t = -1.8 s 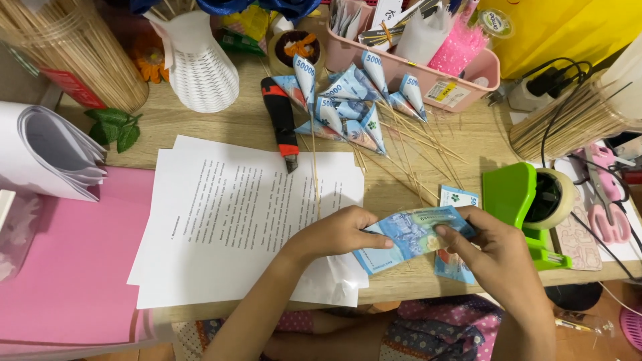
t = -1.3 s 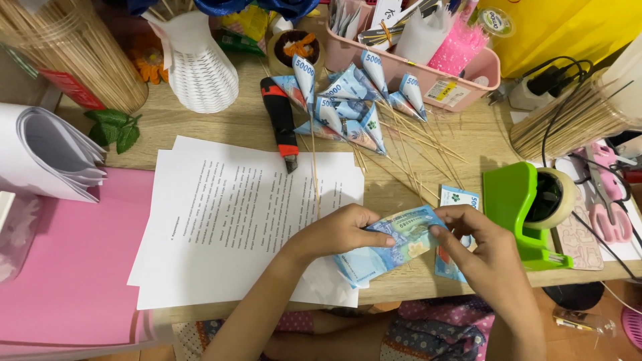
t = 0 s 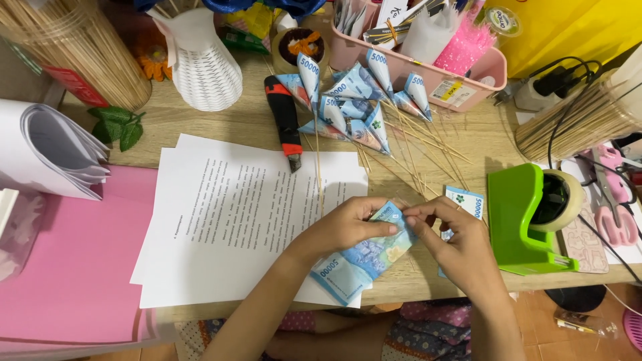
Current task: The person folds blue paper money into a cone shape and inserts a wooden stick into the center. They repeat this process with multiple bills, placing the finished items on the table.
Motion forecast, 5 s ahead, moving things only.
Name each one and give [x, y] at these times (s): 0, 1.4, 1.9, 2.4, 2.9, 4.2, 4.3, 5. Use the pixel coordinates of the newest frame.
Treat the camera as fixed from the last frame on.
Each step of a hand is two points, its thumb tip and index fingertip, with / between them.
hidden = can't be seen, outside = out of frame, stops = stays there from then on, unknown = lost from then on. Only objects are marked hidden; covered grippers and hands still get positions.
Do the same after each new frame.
blue 50000 banknote in clear sleeve: [369, 253] [366, 265] [368, 265] [370, 262] [370, 231] [356, 213] [357, 216] [363, 214]
left hand: [400, 230]/[409, 224] [384, 226]/[407, 213] [386, 229]/[409, 221] [387, 226]/[407, 216] [366, 192]/[391, 170] [340, 171]/[355, 151] [342, 169]/[358, 151] [341, 169]/[361, 149]
right hand: [409, 221]/[403, 214] [398, 206]/[397, 212] [404, 207]/[401, 213] [409, 203]/[407, 211] [473, 190]/[469, 189] [464, 120]/[460, 111] [456, 116]/[454, 109] [439, 109]/[446, 107]

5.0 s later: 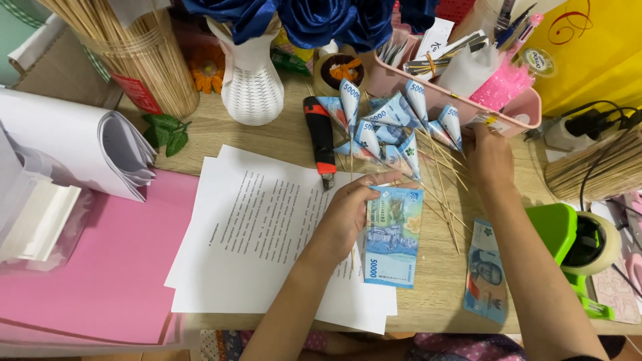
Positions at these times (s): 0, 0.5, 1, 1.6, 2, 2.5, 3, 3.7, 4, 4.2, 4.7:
right hand: [468, 140]/[474, 138] [468, 127]/[474, 131] [487, 142]/[485, 133] [480, 154]/[469, 145] [478, 151]/[469, 144] [475, 146]/[481, 140] [488, 149]/[489, 140] [476, 152]/[483, 146] [486, 152]/[484, 147] [505, 156]/[486, 140] [478, 142]/[470, 143]

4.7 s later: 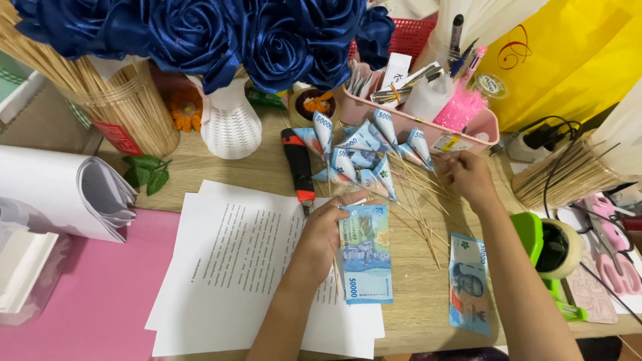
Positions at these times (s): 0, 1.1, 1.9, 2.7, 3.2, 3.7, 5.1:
blue 50000 banknote in clear sleeve: [365, 254] [365, 253] [365, 252] [364, 253] [371, 264] [371, 259] [362, 268]
left hand: [350, 211]/[366, 193] [353, 212]/[367, 193] [352, 211]/[367, 192] [352, 212]/[366, 193] [361, 218]/[378, 199] [365, 214]/[374, 215] [368, 220]/[377, 210]
right hand: [446, 160]/[438, 161] [438, 164]/[429, 159] [433, 164]/[444, 158] [461, 176]/[465, 155] [392, 223]/[384, 208] [402, 223]/[386, 217] [387, 250]/[378, 228]

